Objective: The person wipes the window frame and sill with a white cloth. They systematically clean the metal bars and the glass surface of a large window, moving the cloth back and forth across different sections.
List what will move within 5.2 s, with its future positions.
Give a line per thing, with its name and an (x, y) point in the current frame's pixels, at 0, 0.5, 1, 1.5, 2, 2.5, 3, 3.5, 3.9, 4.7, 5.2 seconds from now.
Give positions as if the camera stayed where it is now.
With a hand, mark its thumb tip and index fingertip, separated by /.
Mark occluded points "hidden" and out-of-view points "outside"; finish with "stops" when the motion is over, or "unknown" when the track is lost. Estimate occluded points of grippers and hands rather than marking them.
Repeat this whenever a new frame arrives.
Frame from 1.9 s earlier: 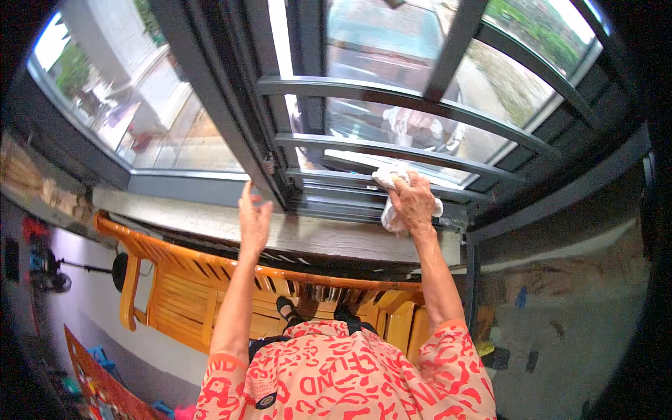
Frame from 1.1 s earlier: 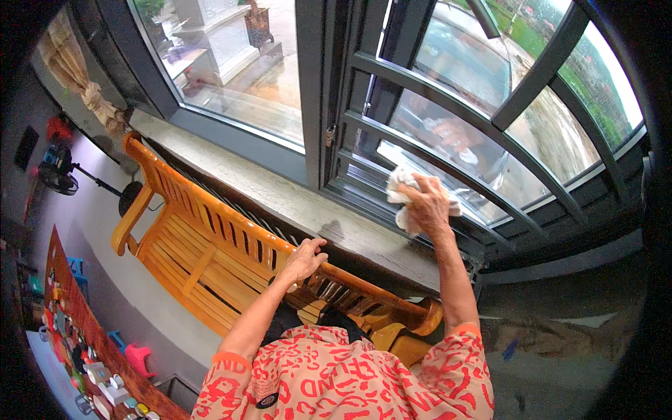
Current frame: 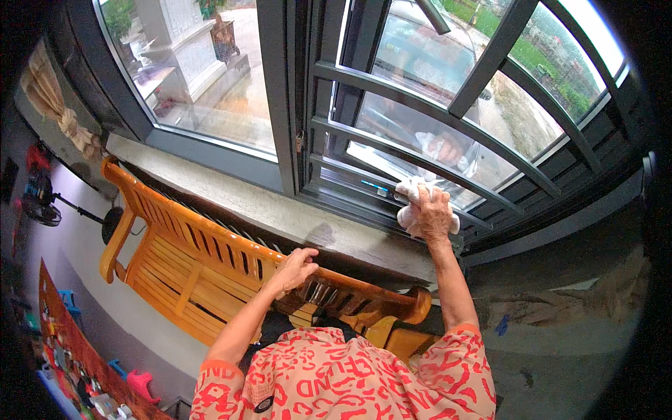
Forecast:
white cloth: (415, 199) (362, 174) (347, 172) (380, 191) (357, 185) (394, 197) (305, 206) (313, 218) stops
left hand: (316, 266)/(315, 252) (269, 328)/(268, 329) (246, 330)/(252, 332) (243, 323)/(250, 331) (246, 335)/(250, 342) (240, 346)/(249, 347) (240, 357)/(248, 355) (231, 354)/(239, 354) (226, 352)/(233, 350) (227, 339)/(232, 341) (216, 355)/(222, 354)
right hand: (413, 201)/(419, 185) (363, 180)/(366, 166) (346, 175)/(353, 162) (386, 191)/(392, 173) (364, 181)/(367, 168) (402, 200)/(406, 186) (313, 215)/(304, 205) (282, 337)/(284, 330) (290, 342)/(289, 336) (293, 327)/(296, 320) (260, 323)/(262, 319)

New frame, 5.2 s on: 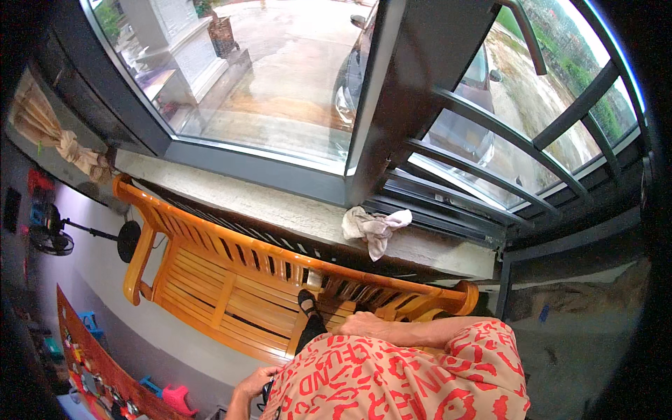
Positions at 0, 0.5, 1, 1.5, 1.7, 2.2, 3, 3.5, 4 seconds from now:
white cloth: (374, 228) (374, 228) (374, 228) (364, 224) (370, 223) (354, 255) (413, 183) (491, 219) (488, 211)
right hand: (339, 343)/(337, 337) (309, 365)/(307, 356) (316, 294)/(314, 287) (370, 233)/(375, 222) (380, 232)/(385, 223) (347, 264)/(357, 241) (416, 189)/(420, 174) (503, 220)/(514, 216) (482, 206)/(498, 204)

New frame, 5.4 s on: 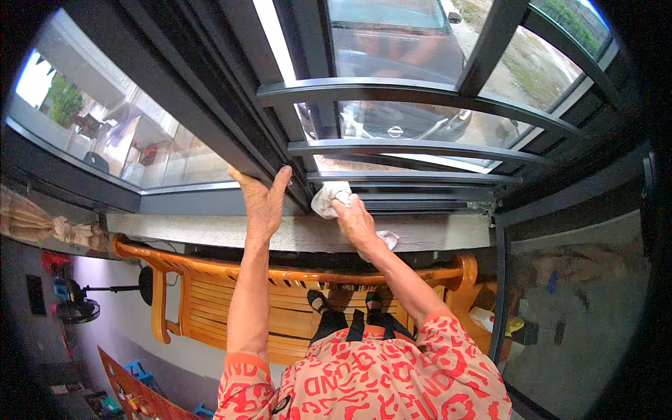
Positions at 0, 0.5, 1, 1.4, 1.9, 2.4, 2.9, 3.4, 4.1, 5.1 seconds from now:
white cloth: (334, 199) (325, 226) (202, 144) (250, 149) (158, 13) (176, 49) hidden (230, 110) (237, 137) (265, 169)
left hand: (287, 168)/(245, 152) (287, 208)/(259, 199) (246, 148)/(192, 139) (284, 156)/(236, 145) (200, 52)/(132, 3) (209, 67)/(182, 12) unknown
right hand: (342, 215)/(334, 206) (334, 239)/(323, 210) (351, 166)/(338, 135) (387, 127)/(368, 105) (377, 110)/(360, 71) (374, 113)/(360, 75) (373, 112)/(360, 77) (376, 114)/(362, 74) (378, 108)/(367, 65) (380, 102)/(367, 62)

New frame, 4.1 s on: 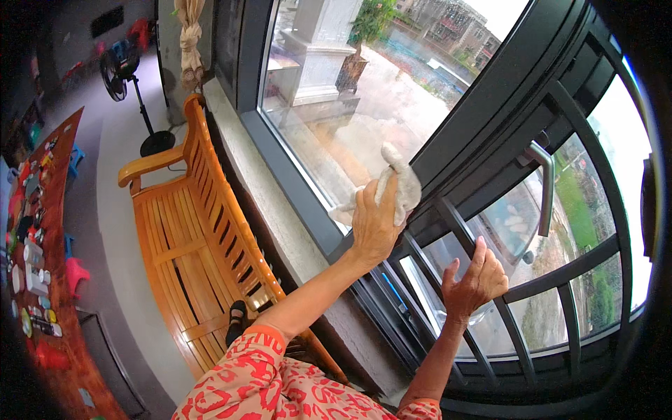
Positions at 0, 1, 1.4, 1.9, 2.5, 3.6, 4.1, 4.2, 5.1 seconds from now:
white cloth: (395, 189) (368, 217) (336, 243) (326, 244) (323, 235) (328, 239) (305, 197) (300, 188) (294, 184)
left hand: (401, 212)/(392, 175) (383, 237)/(364, 203) (339, 260)/(339, 234) (322, 254)/(327, 235) (331, 251)/(339, 239) (329, 250)/(335, 241) (305, 206)/(308, 197) (301, 197)/(302, 185) (296, 194)/(296, 184)

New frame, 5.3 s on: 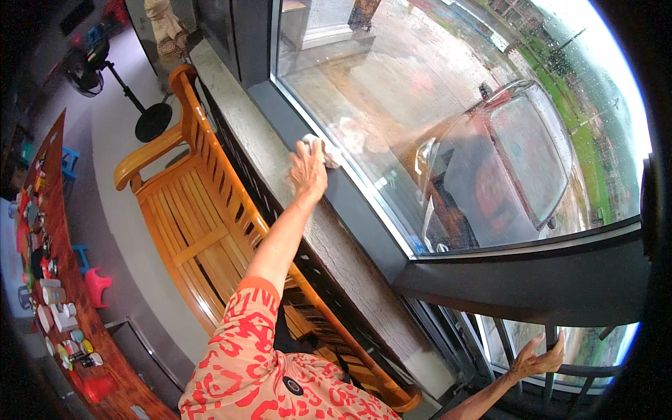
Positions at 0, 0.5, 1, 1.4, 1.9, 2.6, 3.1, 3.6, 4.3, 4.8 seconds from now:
white cloth: (320, 152) (347, 211) (383, 259) (434, 267) (467, 253) (549, 265) (472, 272) (468, 324) (587, 300) (597, 297)
left hand: (322, 165)/(320, 149) (352, 221)/(359, 214) (403, 265)/(402, 255) (443, 262)/(447, 252) (467, 273)/(484, 257) (541, 284)/(556, 246) (477, 289)/(473, 258) (477, 328)/(477, 302) (508, 301)/(542, 256) (499, 293)/(536, 251)
right hand: (545, 334)/(562, 333) (543, 332)/(563, 327) (540, 331)/(561, 324) (539, 331)/(560, 323) (536, 331)/(559, 326) (533, 329)/(558, 323) (532, 329)/(556, 323) (509, 344)/(549, 338) (572, 287)/(613, 307) (586, 287)/(627, 299)

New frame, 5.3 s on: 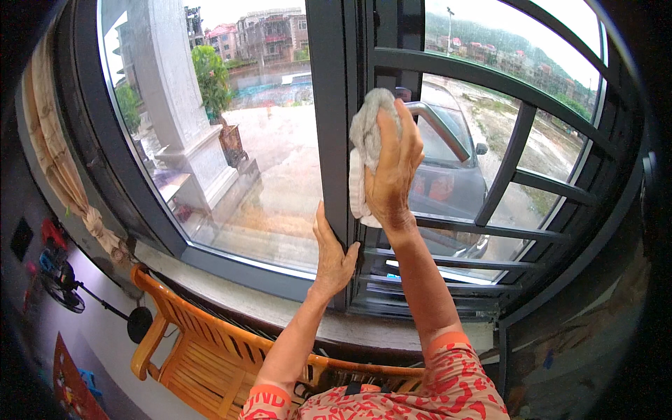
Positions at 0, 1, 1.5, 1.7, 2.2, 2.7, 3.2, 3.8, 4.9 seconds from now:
white cloth: (369, 142) (367, 182) (421, 215) (441, 216) (452, 220) (374, 218) (379, 183) (364, 183) (361, 114)
right hand: (364, 148)/(380, 111) (359, 203)/(361, 176) (421, 234)/(422, 210) (430, 233)/(438, 208) (444, 235)/(442, 214) (370, 237)/(363, 215) (384, 192)/(389, 151) (368, 185)/(373, 143) (367, 118)/(370, 59)

